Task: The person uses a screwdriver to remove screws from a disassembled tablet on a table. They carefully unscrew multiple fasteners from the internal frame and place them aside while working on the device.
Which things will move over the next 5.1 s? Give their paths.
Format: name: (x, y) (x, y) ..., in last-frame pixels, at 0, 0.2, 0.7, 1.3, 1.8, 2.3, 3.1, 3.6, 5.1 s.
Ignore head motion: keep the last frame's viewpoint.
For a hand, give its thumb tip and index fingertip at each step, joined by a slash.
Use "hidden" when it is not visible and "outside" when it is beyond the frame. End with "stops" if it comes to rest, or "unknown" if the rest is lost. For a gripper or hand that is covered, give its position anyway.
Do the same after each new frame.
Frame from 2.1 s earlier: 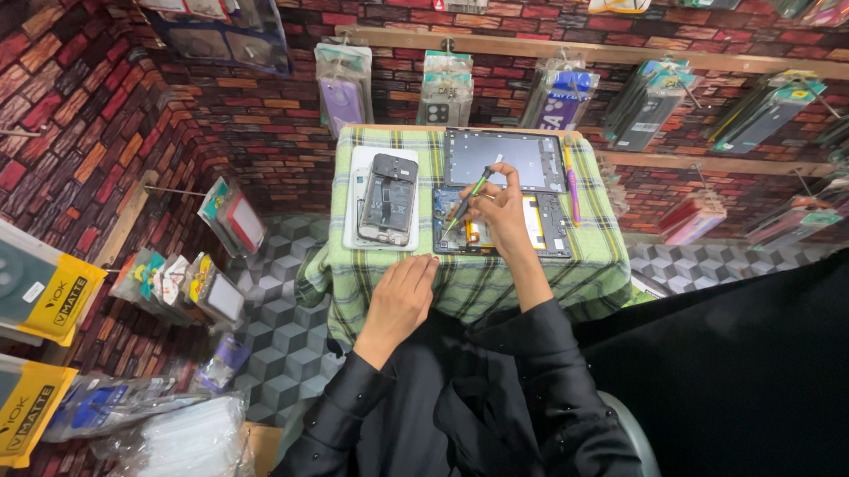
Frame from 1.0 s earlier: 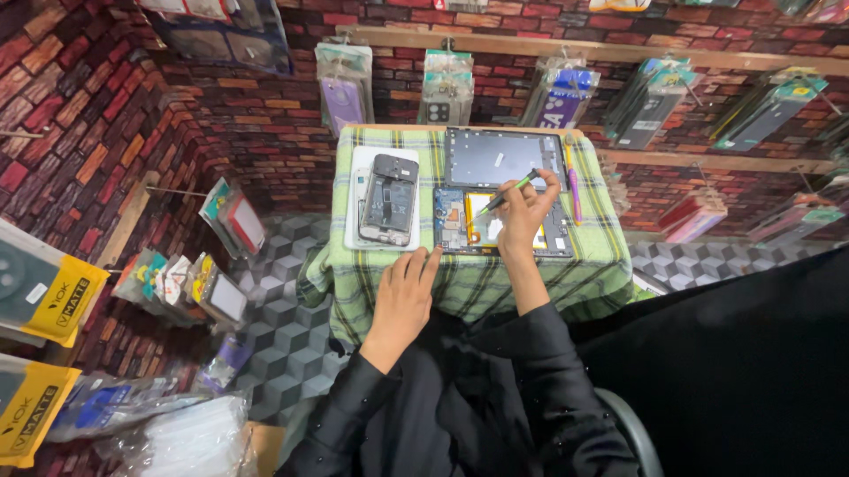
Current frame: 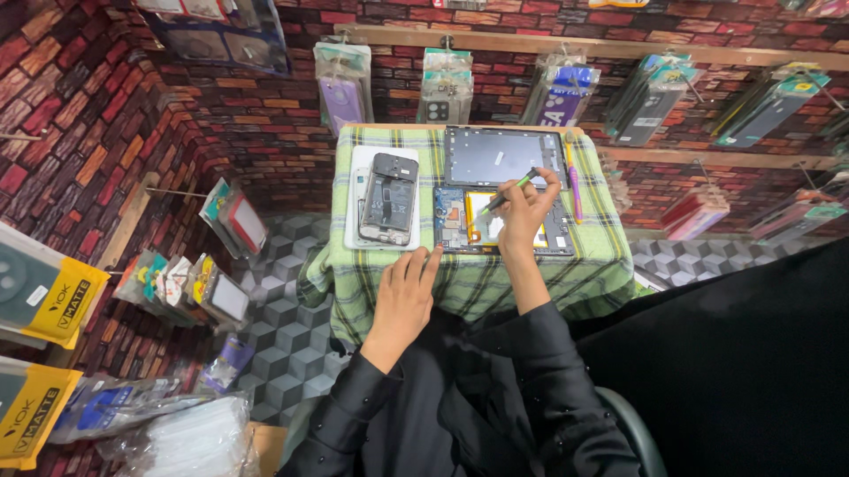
green and black precision screwdriver: (504, 196) (501, 198) (499, 198) (504, 198) (503, 200) (503, 190) (496, 156) (477, 196) (453, 212)
right hand: (509, 184)/(537, 170) (507, 186)/(532, 169) (504, 187)/(528, 169) (511, 186)/(537, 170) (507, 187)/(532, 170) (507, 184)/(537, 171) (497, 152)/(526, 129) (476, 191)/(506, 163) (446, 217)/(466, 187)

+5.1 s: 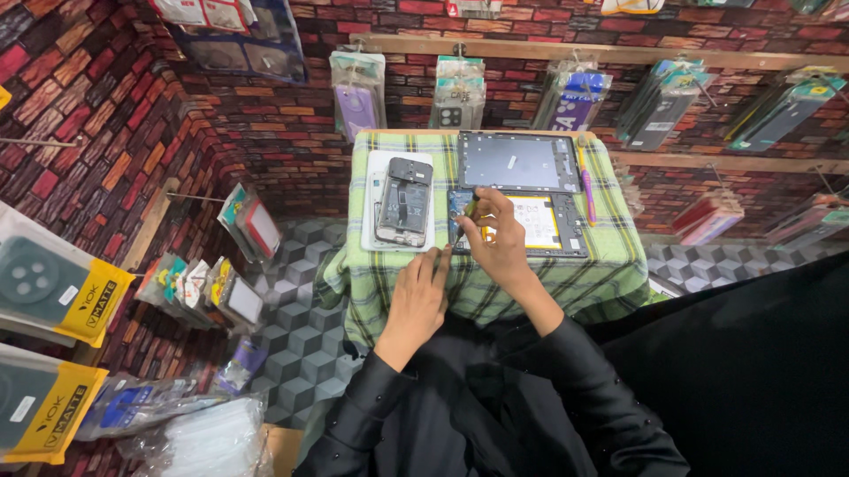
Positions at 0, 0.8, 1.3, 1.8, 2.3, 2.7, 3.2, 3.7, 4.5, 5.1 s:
green and black precision screwdriver: (468, 213) (464, 209) (467, 211) (469, 210) (470, 212) (471, 212) (475, 211) (468, 212) (476, 212) (450, 242)
right hand: (462, 218)/(482, 189) (457, 222)/(466, 190) (462, 225)/(474, 186) (461, 227)/(480, 185) (459, 227)/(482, 186) (462, 226)/(476, 185) (475, 223)/(493, 179) (459, 226)/(483, 184) (476, 218)/(494, 177) (458, 249)/(455, 239)

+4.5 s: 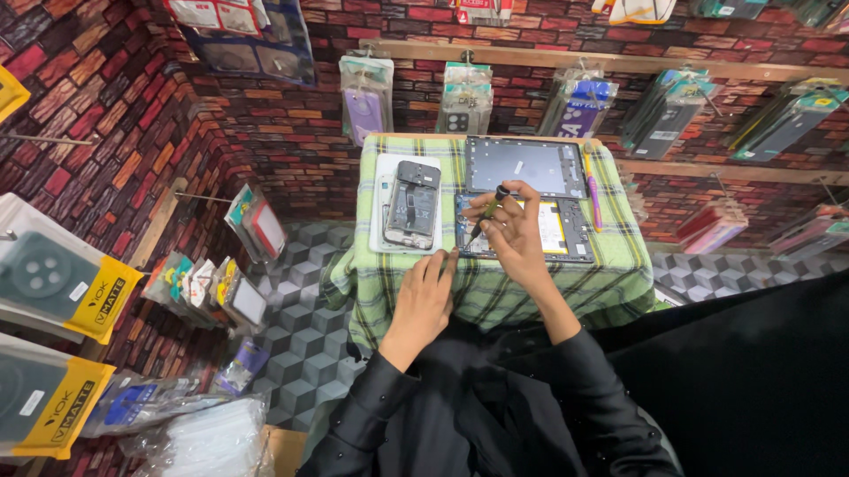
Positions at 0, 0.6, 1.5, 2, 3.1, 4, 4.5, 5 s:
green and black precision screwdriver: (484, 217) (457, 247) (497, 239) (494, 228) (481, 223) stops
right hand: (484, 224)/(503, 184) (465, 254)/(462, 244) (463, 256)/(460, 245) (469, 262)/(462, 247) (480, 222)/(495, 195) (478, 229)/(492, 202) (471, 227)/(484, 192) (472, 230)/(488, 195)

